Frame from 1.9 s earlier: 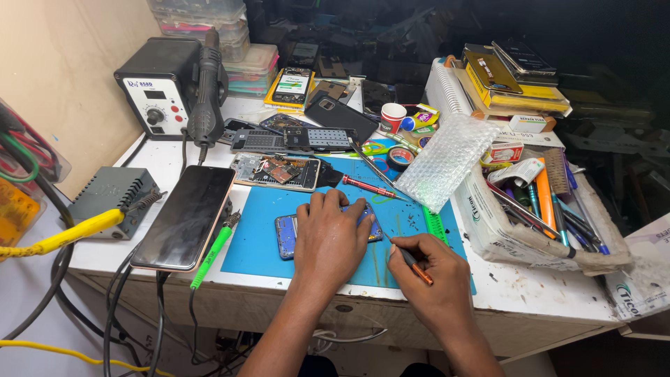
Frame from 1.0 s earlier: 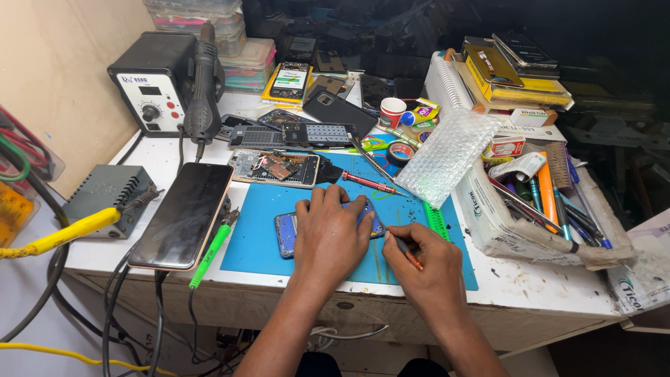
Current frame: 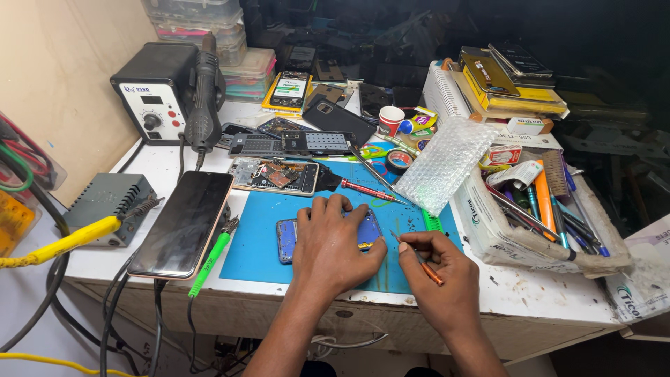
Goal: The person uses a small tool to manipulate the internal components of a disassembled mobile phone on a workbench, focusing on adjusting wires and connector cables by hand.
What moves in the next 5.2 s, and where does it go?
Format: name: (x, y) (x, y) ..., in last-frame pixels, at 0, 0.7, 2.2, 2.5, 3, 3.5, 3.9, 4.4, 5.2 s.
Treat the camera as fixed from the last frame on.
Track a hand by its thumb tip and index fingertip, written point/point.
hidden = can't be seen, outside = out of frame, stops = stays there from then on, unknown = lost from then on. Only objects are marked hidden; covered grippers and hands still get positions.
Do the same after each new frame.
blue disassembled phone: (330, 234) (337, 241) (348, 229) stops
copper-handled precision tool: (422, 264) (421, 265) (417, 288) (415, 289) (410, 289) (410, 286) (416, 287) (416, 284) (411, 282)
left hand: (379, 244)/(363, 209) (346, 212)/(314, 206) (370, 226)/(349, 197) stops
right hand: (403, 247)/(403, 239) (405, 245)/(405, 236) (394, 278)/(394, 278) (393, 280)/(393, 280) (389, 281)/(387, 275) (392, 278)/(391, 277) (394, 278)/(394, 277) stops

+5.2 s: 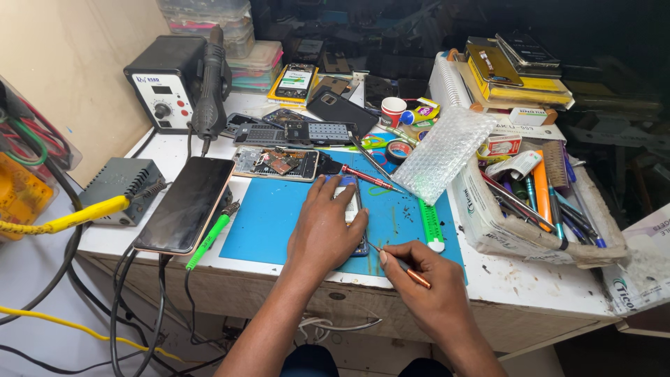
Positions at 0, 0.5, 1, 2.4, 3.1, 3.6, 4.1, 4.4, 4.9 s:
copper-handled precision tool: (404, 267) (410, 267) (399, 264) (403, 271) (396, 264) (397, 264) (406, 257) (416, 250) (446, 249)
left hand: (364, 213)/(350, 186) (363, 214)/(349, 186) (363, 211)/(349, 185) (364, 210)/(347, 191) (363, 210)/(345, 179) (363, 209)/(345, 174) (359, 197)/(347, 177) (371, 220)/(373, 211) (380, 232)/(369, 225)
right hand: (386, 259)/(387, 257) (390, 257)/(388, 255) (382, 257)/(382, 250) (384, 260)/(386, 261) (379, 256)/(380, 255) (380, 254)/(381, 254) (387, 240)/(386, 240) (399, 237)/(395, 237) (437, 232)/(429, 233)

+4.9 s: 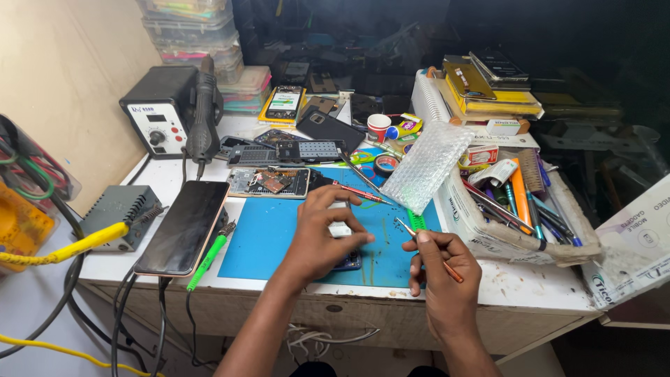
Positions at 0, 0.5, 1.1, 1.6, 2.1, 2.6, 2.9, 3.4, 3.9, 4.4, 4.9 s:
copper-handled precision tool: (433, 253) (405, 261) (393, 262) stops
left hand: (371, 241)/(360, 235) (346, 205)/(332, 187) (358, 224)/(344, 195) (355, 221)/(345, 196) stops
right hand: (424, 238)/(417, 240) (387, 253)/(384, 247) (374, 253)/(376, 258) (374, 255)/(379, 258) (371, 254)/(373, 256) stops

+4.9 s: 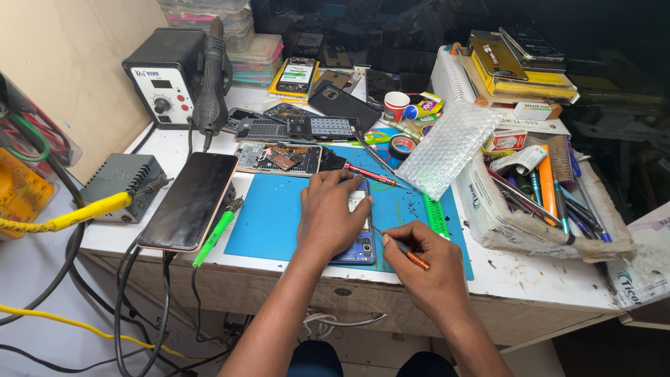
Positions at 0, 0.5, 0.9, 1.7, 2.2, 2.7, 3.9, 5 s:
copper-handled precision tool: (404, 250) (408, 250) (406, 246) (409, 245) (406, 249) (403, 246) (406, 246) (404, 229)
right hand: (385, 242)/(388, 242) (387, 239)/(391, 240) (387, 237)/(390, 239) (391, 234)/(390, 235) (387, 239)/(391, 243) (385, 236)/(388, 238) (386, 235)/(389, 233) (385, 230)/(381, 220)

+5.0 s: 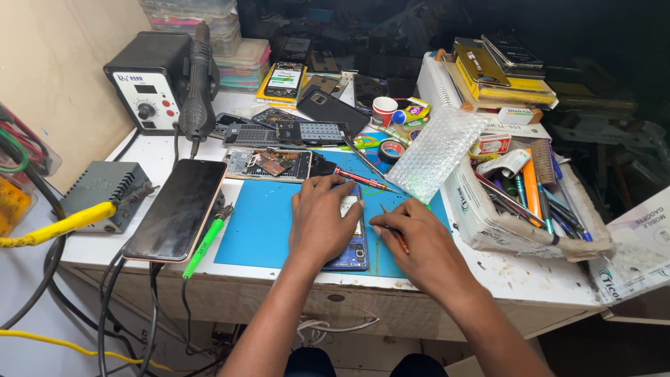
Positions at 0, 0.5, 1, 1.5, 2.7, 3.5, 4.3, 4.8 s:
copper-handled precision tool: (397, 232) (379, 227) (427, 227) (419, 242) (404, 245) (395, 241) (392, 245) (394, 247)
right hand: (378, 233)/(374, 224) (366, 227)/(372, 220) (410, 222)/(413, 214) (400, 229)/(393, 217) (387, 233)/(386, 235) (380, 230)/(382, 234) (376, 233)/(380, 236) (380, 237)/(382, 240)

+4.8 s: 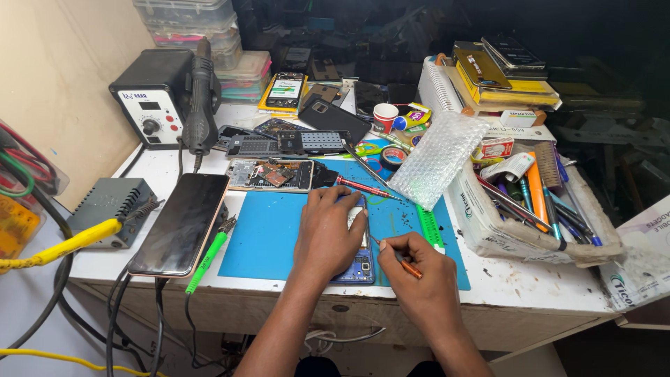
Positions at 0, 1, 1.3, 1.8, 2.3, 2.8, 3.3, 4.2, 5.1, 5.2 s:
copper-handled precision tool: (399, 259) (398, 253) (399, 253) (400, 254) (402, 255) (399, 248) (407, 246) (408, 246) (396, 244) (403, 240)
right hand: (383, 248)/(386, 251) (382, 243)/(385, 244) (383, 242)/(384, 242) (383, 241)/(384, 246) (386, 242)/(387, 246) (383, 237)/(384, 240) (387, 241)/(388, 239) (391, 233)/(391, 239) (380, 232)/(382, 235) (386, 230)/(388, 220)

